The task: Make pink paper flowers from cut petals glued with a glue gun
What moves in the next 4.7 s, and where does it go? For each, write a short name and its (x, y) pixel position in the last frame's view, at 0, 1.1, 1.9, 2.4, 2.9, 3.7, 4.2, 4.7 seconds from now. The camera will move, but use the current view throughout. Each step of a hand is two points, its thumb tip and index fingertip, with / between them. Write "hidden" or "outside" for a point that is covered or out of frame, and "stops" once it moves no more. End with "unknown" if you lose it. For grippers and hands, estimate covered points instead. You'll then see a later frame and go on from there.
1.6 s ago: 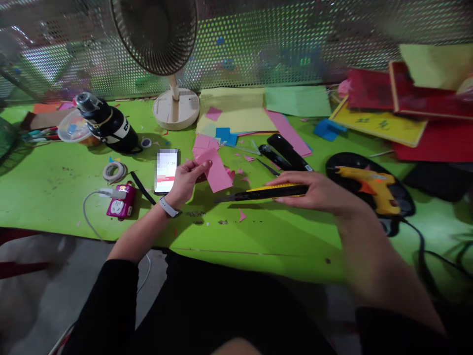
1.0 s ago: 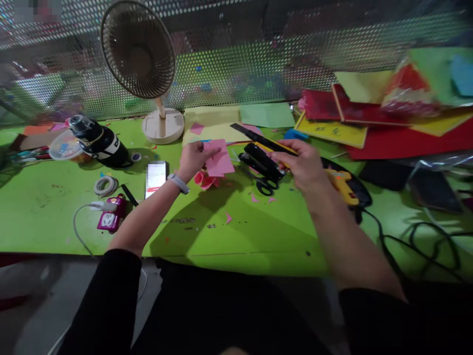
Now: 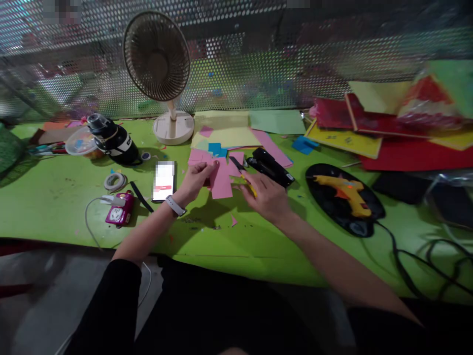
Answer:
black scissors: (273, 181) (273, 181) (273, 181) (273, 181) (273, 181) (273, 181) (273, 181) (263, 180)
folded pink paper square: (221, 179) (233, 187) (239, 193) (238, 194) (231, 190) (232, 195) (221, 192) (221, 196)
left hand: (219, 163)/(215, 173) (234, 192)/(238, 188) (238, 198)/(240, 196) (241, 204)/(240, 207) (237, 198)/(234, 203) (224, 203)/(222, 206) (224, 194)/(221, 198) (223, 197)/(221, 201)
right hand: (243, 186)/(236, 177) (236, 191)/(241, 194) (241, 187)/(244, 191) (240, 188)/(244, 193) (236, 199)/(234, 205) (237, 208)/(240, 212) (255, 195)/(265, 194) (272, 196)/(273, 190)

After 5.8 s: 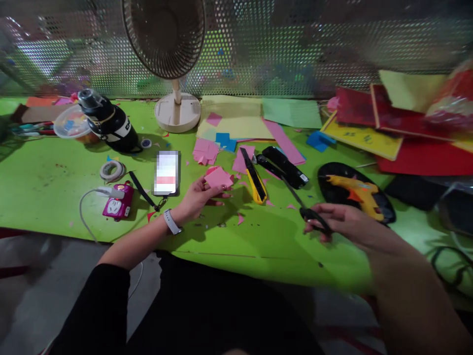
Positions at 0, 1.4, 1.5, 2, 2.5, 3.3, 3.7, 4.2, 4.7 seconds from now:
black scissors: (305, 211) (241, 187) (240, 187) (240, 188) (245, 191) (246, 192) (248, 193) (256, 191) (283, 171)
left hand: (225, 187)/(224, 179) (224, 186)/(221, 180) (224, 186)/(221, 180) (224, 186)/(221, 181) (225, 187)/(222, 184) (228, 191)/(224, 186) (230, 193)/(226, 189) stops
right hand: (305, 219)/(304, 215) (233, 211)/(241, 207) (233, 211)/(241, 208) (236, 210)/(244, 210) (236, 208)/(243, 210) (235, 208)/(245, 209) (235, 208)/(243, 210) (235, 208)/(242, 209) (265, 187)/(271, 189)

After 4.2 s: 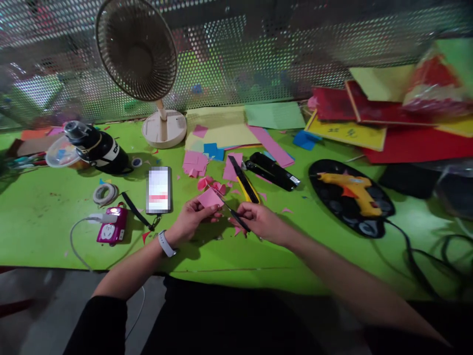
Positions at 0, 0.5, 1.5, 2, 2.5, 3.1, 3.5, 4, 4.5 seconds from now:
black scissors: (234, 212) (257, 185) (270, 192) stops
folded pink paper square: (210, 199) (211, 199) (217, 167) stops
left hand: (220, 207)/(217, 204) (218, 203)/(216, 204) (219, 154)/(210, 162) (222, 207)/(222, 203) (229, 216)/(228, 216) (224, 214)/(226, 211) (227, 212)/(228, 210) (216, 196)/(212, 189) (215, 193)/(214, 192)
right hand: (227, 221)/(236, 221) (255, 196)/(263, 196) (250, 199)/(250, 202) (239, 214)/(236, 216) (238, 211)/(234, 213) (238, 211)/(235, 213) (238, 210)/(234, 212) (240, 206)/(237, 207) (242, 198)/(238, 192)

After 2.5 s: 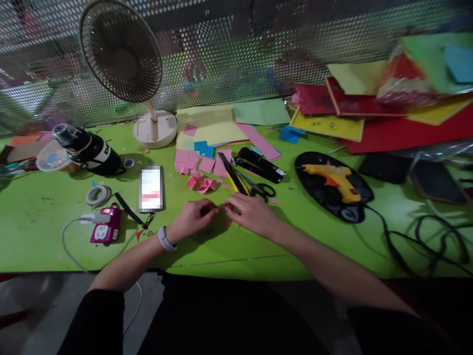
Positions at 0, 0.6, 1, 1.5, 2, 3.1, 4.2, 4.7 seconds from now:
yellow glue gun: (336, 177) (336, 177) (336, 177) (336, 177) (336, 177) (335, 172) (244, 169) (239, 192)
pink paper petal cluster: (207, 185) (207, 185) (207, 185) (208, 182) (215, 182) (223, 198) (200, 193) (199, 193)
left hand: (219, 211)/(219, 212) (215, 209)/(217, 207) (217, 207)/(218, 206) (207, 192)/(204, 187) (205, 189)/(205, 189) (216, 202)/(216, 200) (204, 200)/(197, 198) (200, 200)/(196, 200)
right hand: (228, 206)/(225, 208) (228, 206)/(225, 208) (228, 205)/(225, 208) (230, 201)/(227, 202) (230, 193)/(227, 187) (339, 187)/(353, 185) (240, 195)/(240, 182) (227, 212)/(228, 209)

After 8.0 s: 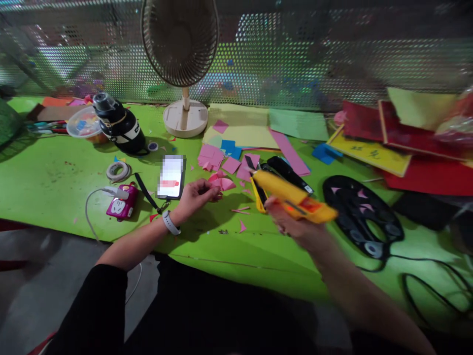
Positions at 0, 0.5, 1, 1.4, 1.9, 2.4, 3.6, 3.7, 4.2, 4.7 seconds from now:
yellow glue gun: (291, 196) (364, 200) (346, 203) stops
pink paper petal cluster: (224, 184) (224, 182) (224, 181) (225, 184) (231, 194) (230, 196) (228, 193) (225, 190) stops
thin pink paper strip: (241, 210) (241, 210) (241, 210) (239, 208) (239, 211) (239, 212) (236, 206) (235, 203) (233, 202) (237, 204)
left hand: (221, 189)/(216, 191) (224, 187)/(217, 188) (223, 185)/(217, 187) (223, 188)/(219, 188) (232, 200)/(228, 197) (233, 205)/(225, 198) (229, 200)/(220, 197) (228, 198)/(219, 196) (227, 194)/(222, 192) (238, 203)/(235, 204)
right hand: (263, 203)/(262, 204) (344, 208)/(375, 200) (257, 212)/(253, 210) (239, 207)/(236, 209) (235, 206)/(236, 201) (234, 207)/(233, 203) (234, 209)/(236, 212) (237, 206)/(237, 213) (234, 208)/(236, 212) (237, 208)/(234, 208)

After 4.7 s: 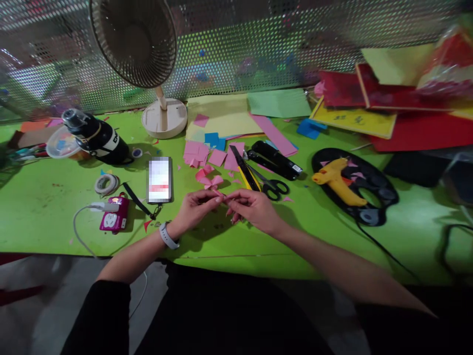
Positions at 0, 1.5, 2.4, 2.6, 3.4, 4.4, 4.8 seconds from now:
thin pink paper strip: (224, 199) (220, 205) (210, 218) (209, 211) (220, 198) (231, 198) (226, 185)
left hand: (223, 199)/(223, 200) (220, 207)/(218, 209) (212, 215)/(217, 218) (212, 206)/(215, 209) (225, 197)/(222, 196) (230, 206)/(232, 201) (225, 198)/(226, 197)
right hand: (224, 204)/(223, 204) (231, 198)/(228, 202) (161, 137)/(153, 135) (176, 131)/(172, 125) (233, 202)/(229, 203) (239, 189)/(237, 186) (239, 192)/(234, 189)

